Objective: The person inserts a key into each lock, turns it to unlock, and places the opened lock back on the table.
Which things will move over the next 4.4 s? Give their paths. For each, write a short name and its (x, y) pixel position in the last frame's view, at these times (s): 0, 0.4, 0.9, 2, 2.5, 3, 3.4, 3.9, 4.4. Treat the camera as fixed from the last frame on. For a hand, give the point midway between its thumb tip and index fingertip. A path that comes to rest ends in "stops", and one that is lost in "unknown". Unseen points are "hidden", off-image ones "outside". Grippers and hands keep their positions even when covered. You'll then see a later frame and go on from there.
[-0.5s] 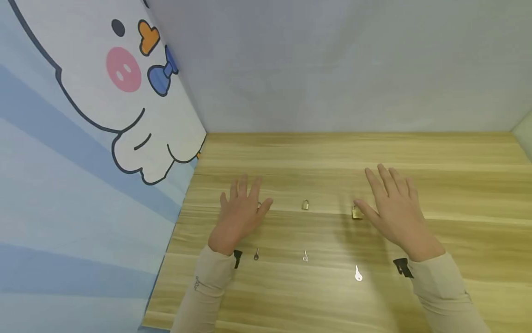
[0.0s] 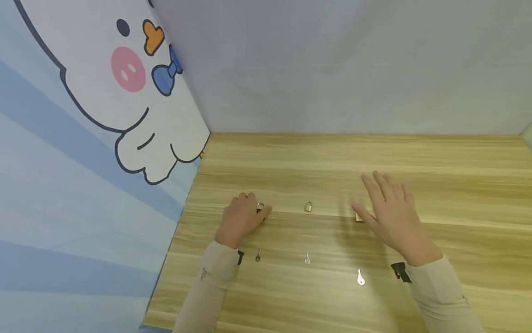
small dark metal key: (258, 256) (258, 256) (258, 256) hidden hidden hidden (257, 247) (259, 230) (262, 225)
left hand: (259, 205) (259, 214) (257, 214) stops
right hand: (350, 189) (346, 195) (330, 206) (256, 248) (259, 250) (258, 251) (256, 246) (260, 231) (258, 226)

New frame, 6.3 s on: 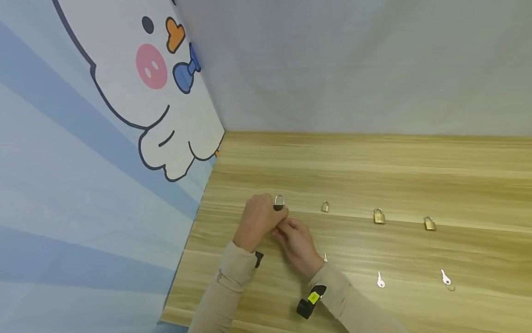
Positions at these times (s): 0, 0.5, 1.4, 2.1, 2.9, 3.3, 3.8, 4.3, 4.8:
black padlock: (278, 205) (280, 208) (283, 214) (282, 219) (285, 219) (281, 220) (284, 218) (288, 217) (287, 215)
left hand: (273, 210) (273, 211) (282, 212) (284, 218) (280, 221) (277, 216) (278, 215) (279, 215) (310, 208)
right hand: (272, 218) (273, 221) (297, 209) (292, 209) (300, 202) (314, 209) (330, 214) (335, 219) (341, 223)

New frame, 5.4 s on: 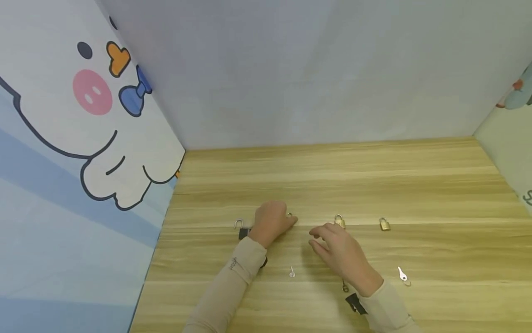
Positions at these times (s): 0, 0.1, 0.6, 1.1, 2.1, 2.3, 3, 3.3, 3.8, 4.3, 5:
small brass padlock: (290, 216) (289, 216) (284, 215) (279, 216) (279, 217) (279, 218) (280, 218) (279, 217) (279, 216) (280, 218) (281, 225)
small silver key: (292, 273) (292, 273) (292, 273) (289, 260) (285, 235) (282, 233) (285, 229) hidden hidden hidden hidden
left hand: (285, 217) (284, 217) (278, 217) (273, 218) (271, 220) (271, 221) (272, 220) (272, 219) (272, 221) (273, 222) (276, 224)
right hand: (305, 234) (304, 235) (295, 256) (290, 263) (282, 234) (280, 230) (280, 226) (280, 224) (281, 224) (283, 226) (285, 219)

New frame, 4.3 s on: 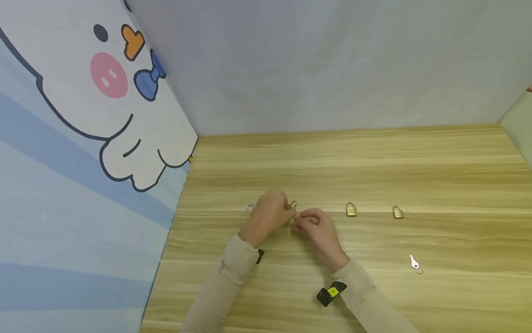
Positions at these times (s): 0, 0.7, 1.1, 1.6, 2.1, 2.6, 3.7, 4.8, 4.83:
small brass padlock: (291, 206) (291, 212) (293, 212) (293, 212) (291, 214) (289, 209) (292, 214) (293, 220) (293, 220)
left hand: (283, 210) (286, 212) (288, 212) (288, 211) (286, 212) (281, 212) (285, 216) (343, 212) (344, 212)
right hand: (293, 214) (296, 208) (297, 208) (297, 212) (296, 214) (304, 214) (328, 215) (362, 234) (362, 235)

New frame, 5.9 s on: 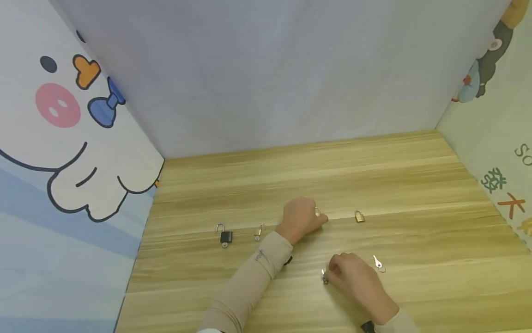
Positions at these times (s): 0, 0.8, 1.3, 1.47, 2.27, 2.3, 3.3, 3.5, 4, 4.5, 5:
large brass padlock: (317, 212) (309, 211) (305, 210) (305, 210) (305, 214) (305, 214) (301, 209) (300, 209) (299, 210) (297, 209) (290, 211)
large silver key: (324, 277) (324, 273) (321, 268) (317, 263) (308, 230) (308, 230) (307, 223) hidden hidden hidden hidden
left hand: (310, 215) (303, 213) (300, 214) (298, 213) (297, 215) (297, 215) (296, 212) (294, 212) (294, 214) (290, 215) (281, 215)
right hand: (321, 267) (321, 274) (315, 266) (312, 259) (305, 227) (305, 227) (303, 218) (299, 219) (295, 222) (294, 221) (305, 217)

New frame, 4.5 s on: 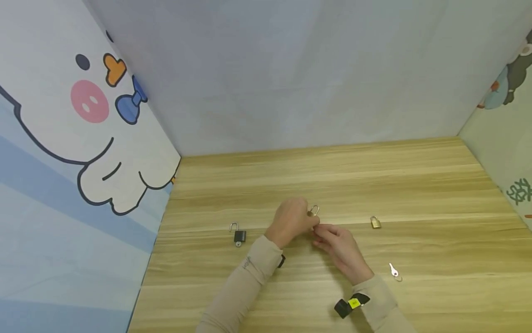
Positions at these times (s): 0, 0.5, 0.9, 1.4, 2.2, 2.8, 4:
large brass padlock: (313, 213) (304, 214) (305, 218) (307, 220) (307, 220) (305, 219) (308, 225)
right hand: (308, 225) (320, 221) (318, 217) (314, 217) (313, 222) (315, 222) (325, 222)

